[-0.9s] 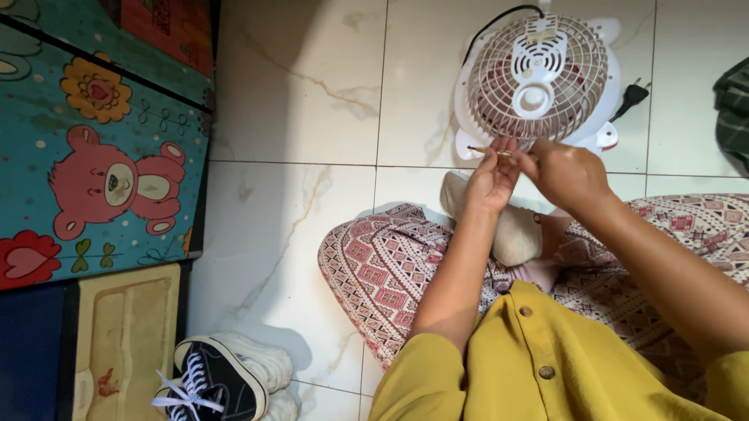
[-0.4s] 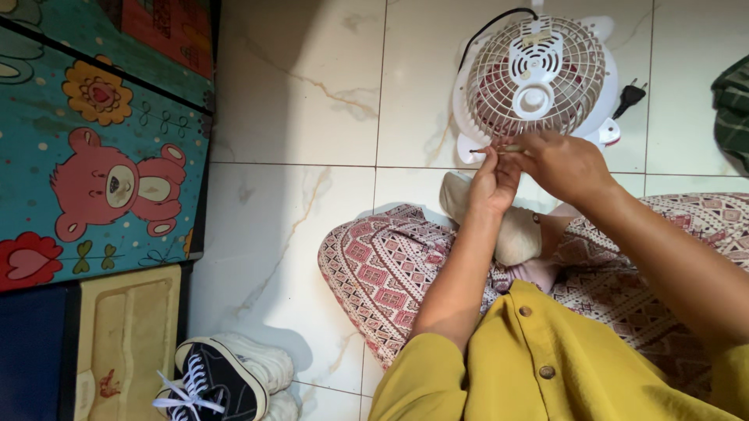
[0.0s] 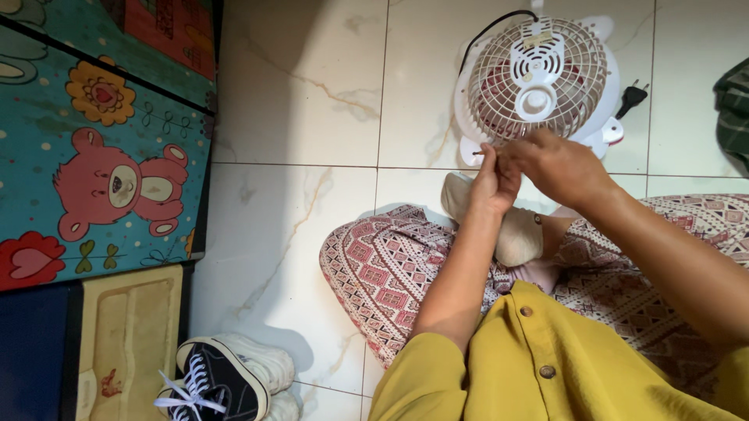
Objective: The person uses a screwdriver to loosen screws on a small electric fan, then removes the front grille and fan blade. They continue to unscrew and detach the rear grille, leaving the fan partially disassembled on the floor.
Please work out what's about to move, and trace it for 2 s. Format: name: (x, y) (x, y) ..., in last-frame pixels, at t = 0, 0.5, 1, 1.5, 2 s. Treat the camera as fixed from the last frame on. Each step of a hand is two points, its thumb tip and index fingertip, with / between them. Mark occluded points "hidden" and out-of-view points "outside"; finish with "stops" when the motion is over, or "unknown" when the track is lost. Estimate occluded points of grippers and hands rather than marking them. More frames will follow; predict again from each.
small screwdriver: (506, 151) (506, 155) (506, 153) (506, 156) (677, 109)
small white electric fan: (537, 87) (537, 87) (537, 87) (537, 87) (553, 79)
left hand: (485, 144)/(498, 148) (487, 149)/(499, 151) (488, 150)/(498, 148) (493, 149)/(503, 152) (478, 159)/(474, 123)
right hand: (515, 167)/(508, 150) (518, 166)/(517, 150) (519, 165)/(521, 149) (518, 155)/(527, 146) (665, 142)/(657, 122)

